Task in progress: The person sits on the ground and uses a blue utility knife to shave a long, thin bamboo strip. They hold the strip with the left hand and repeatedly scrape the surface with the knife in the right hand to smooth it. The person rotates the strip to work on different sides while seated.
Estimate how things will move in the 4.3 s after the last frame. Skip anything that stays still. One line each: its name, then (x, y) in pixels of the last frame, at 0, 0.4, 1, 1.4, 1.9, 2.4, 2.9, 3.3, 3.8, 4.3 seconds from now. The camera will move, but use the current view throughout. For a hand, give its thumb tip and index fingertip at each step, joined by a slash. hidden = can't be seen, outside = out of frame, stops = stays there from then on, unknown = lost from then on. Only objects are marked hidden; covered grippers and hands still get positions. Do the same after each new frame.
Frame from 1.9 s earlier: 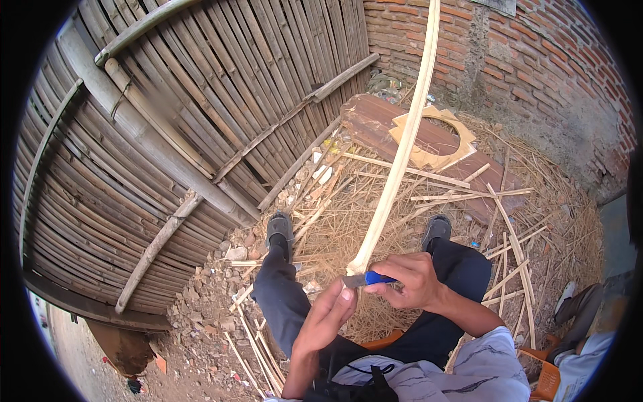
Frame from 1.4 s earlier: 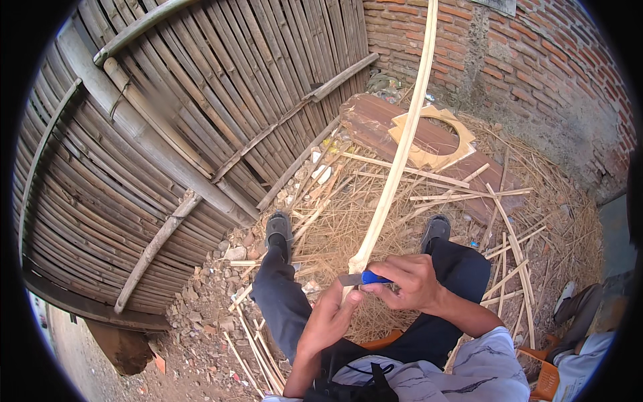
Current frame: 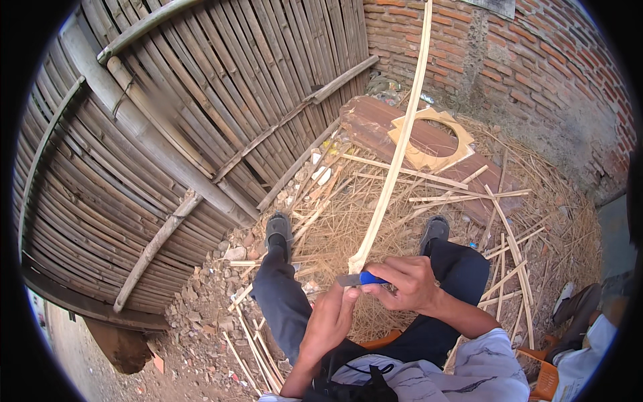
long thin bamboo strip: (397, 161) (399, 163) (396, 178) (398, 165) (406, 165) (405, 165) (393, 165) (404, 163) (410, 165) (397, 172)
blue utility knife: (367, 278) (370, 272) (446, 203) (373, 276) (371, 278) (374, 272) (404, 253) (371, 276) (377, 270) (408, 250)
left hand: (355, 288)/(356, 285) (356, 284)/(354, 298) (348, 298)/(346, 305) (354, 288)/(348, 289) (358, 288)/(351, 284) (352, 281)/(355, 284) (345, 286)/(345, 293) (354, 287)/(355, 281) (354, 285)/(351, 287) (343, 294)/(341, 301)
right hand: (361, 288)/(369, 270) (363, 283)/(373, 266) (435, 207)/(439, 204) (368, 286)/(373, 268) (365, 289)/(371, 270) (368, 279)/(376, 263) (392, 260)/(398, 245) (365, 287)/(371, 268) (373, 276)/(381, 260) (397, 260)/(404, 245)

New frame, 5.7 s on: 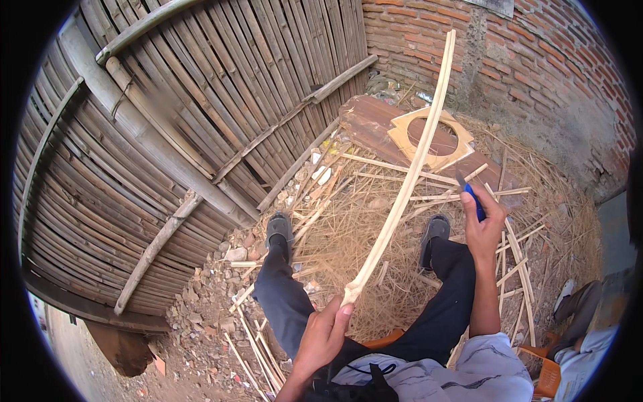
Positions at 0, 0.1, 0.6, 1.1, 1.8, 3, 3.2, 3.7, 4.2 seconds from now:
long thin bamboo strip: (411, 181) (396, 177) (410, 172) (412, 171) (421, 184) (422, 179) (418, 179) (422, 177) (414, 178)
blue utility knife: (469, 192) (472, 202) (379, 282) (378, 277) (414, 249) (391, 261) (394, 257) (382, 275) (396, 256)
left hand: (348, 301)/(348, 305) (345, 300)/(344, 304) (360, 293)/(352, 295) (361, 291)/(357, 294) (351, 303)/(351, 307) (350, 285)/(348, 270) (353, 286)/(353, 274) (360, 289)/(356, 274) (358, 290)/(353, 281)
right hand: (454, 200)/(459, 194) (460, 206)/(463, 200) (372, 293)/(379, 275) (369, 289)/(379, 272) (402, 257)/(414, 242) (384, 271)/(393, 256) (384, 269)/(396, 254) (376, 286)/(384, 268) (392, 260)/(403, 245)

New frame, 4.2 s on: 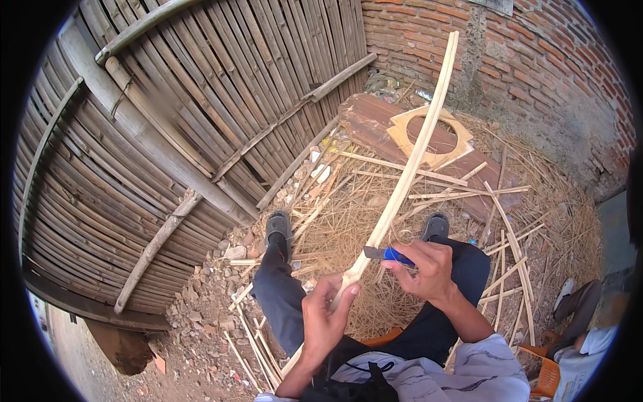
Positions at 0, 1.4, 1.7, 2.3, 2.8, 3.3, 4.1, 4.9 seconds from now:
long thin bamboo strip: (408, 176) (388, 198) (348, 210) (344, 184) (386, 159) (374, 158) (380, 167) (371, 159)
blue utility knife: (391, 254) (421, 168) (432, 138) (392, 211) (362, 269) (355, 266) (410, 186) (354, 271)
left hand: (354, 288)/(348, 280) (335, 308)/(339, 305) (319, 310)/(316, 303) (323, 282)/(311, 268) (360, 278)/(336, 257) (355, 276)/(335, 258) (344, 289)/(331, 283) (354, 279)/(332, 263)
right hand: (387, 258)/(398, 243) (419, 169)/(424, 162) (428, 142)/(435, 141) (392, 223)/(395, 214) (363, 279)/(365, 259) (360, 275)/(362, 258) (400, 202)/(411, 189) (358, 280)/(359, 263)

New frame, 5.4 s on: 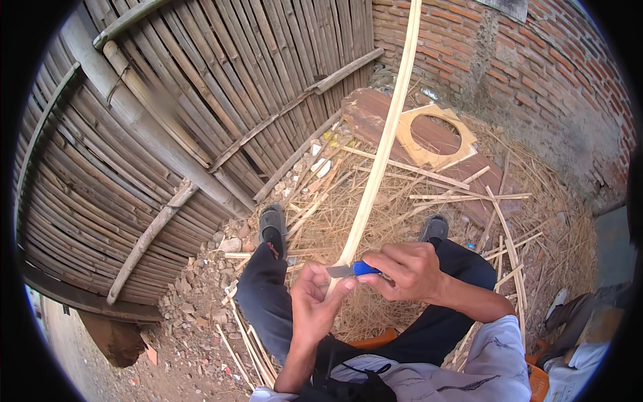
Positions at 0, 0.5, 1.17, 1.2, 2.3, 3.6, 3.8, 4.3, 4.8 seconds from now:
long thin bamboo strip: (381, 160) (387, 168) (395, 197) (393, 199) (361, 167) (378, 158) (382, 167) stops
blue utility knife: (360, 268) (402, 213) (457, 150) (463, 145) (368, 256) (389, 223) (408, 199) (402, 204) (401, 210)
left hand: (351, 279)/(334, 275) (341, 293)/(331, 283) (332, 311)/(331, 300) (330, 314)/(329, 303) (339, 280)/(318, 266) (345, 281)/(329, 274) (343, 283)/(327, 276) (344, 277)/(337, 262) (344, 264)/(343, 260)
right hand: (361, 277)/(367, 259) (394, 224)/(404, 208) (448, 157)/(454, 153) (457, 148)/(462, 146) (364, 268)/(369, 249) (381, 235)/(390, 218) (400, 209)/(410, 196) (395, 214)/(405, 200) (392, 221)/(402, 206)

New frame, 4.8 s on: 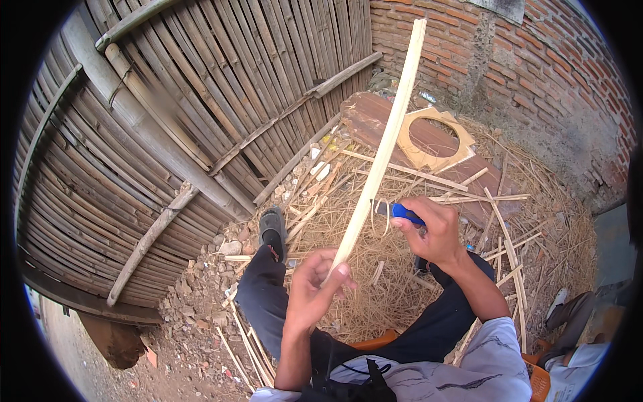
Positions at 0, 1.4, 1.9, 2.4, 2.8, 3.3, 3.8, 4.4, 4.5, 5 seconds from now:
long thin bamboo strip: (380, 166) (362, 185) (377, 173) (377, 178) (367, 197) (369, 179) (377, 176) (375, 204) (372, 208) (341, 229)
blue utility knife: (399, 210) (383, 226) (362, 256) (364, 249) (424, 179) (363, 252) (365, 248) (402, 196) (399, 198) (441, 126)
left hand: (344, 264)/(343, 259) (327, 288)/(330, 300) (342, 276)/(343, 283) (339, 279)/(337, 286) (327, 294)/(325, 306) (338, 281)/(334, 286) (344, 276)/(336, 284) (334, 299)/(325, 306) (331, 301)/(322, 308) (306, 313)/(296, 324)
right hand: (391, 221)/(400, 206) (376, 237)/(385, 222) (358, 267)/(365, 249) (361, 259)/(368, 242) (416, 182)/(421, 178) (359, 264)/(366, 247) (362, 261)/(369, 243) (397, 207)/(404, 193) (395, 207)/(402, 193) (430, 125)/(436, 128)

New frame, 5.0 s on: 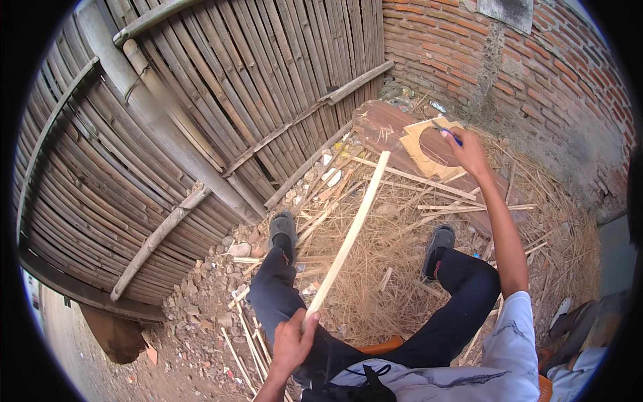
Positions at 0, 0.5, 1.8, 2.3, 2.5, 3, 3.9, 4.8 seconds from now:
long thin bamboo strip: (353, 233) (358, 216) (400, 200) (400, 192) (402, 189) (401, 187) (405, 190) (393, 207)
blue utility knife: (450, 135) (426, 212) (415, 233) (389, 256) (386, 257) (383, 258) (389, 256) (411, 217)
left hand: (316, 315)/(306, 325) (328, 304)/(326, 313) (362, 285)/(360, 281) (363, 278)/(358, 272) (363, 275)/(362, 271) (359, 271)/(364, 274) (359, 278)/(362, 278) (347, 295)/(349, 295)
right hand: (440, 134)/(446, 137) (425, 220)/(428, 213) (404, 242)/(409, 228) (382, 268)/(392, 251) (380, 269)/(390, 251) (380, 270)/(388, 251) (383, 265)/(395, 250) (405, 225)/(415, 213)

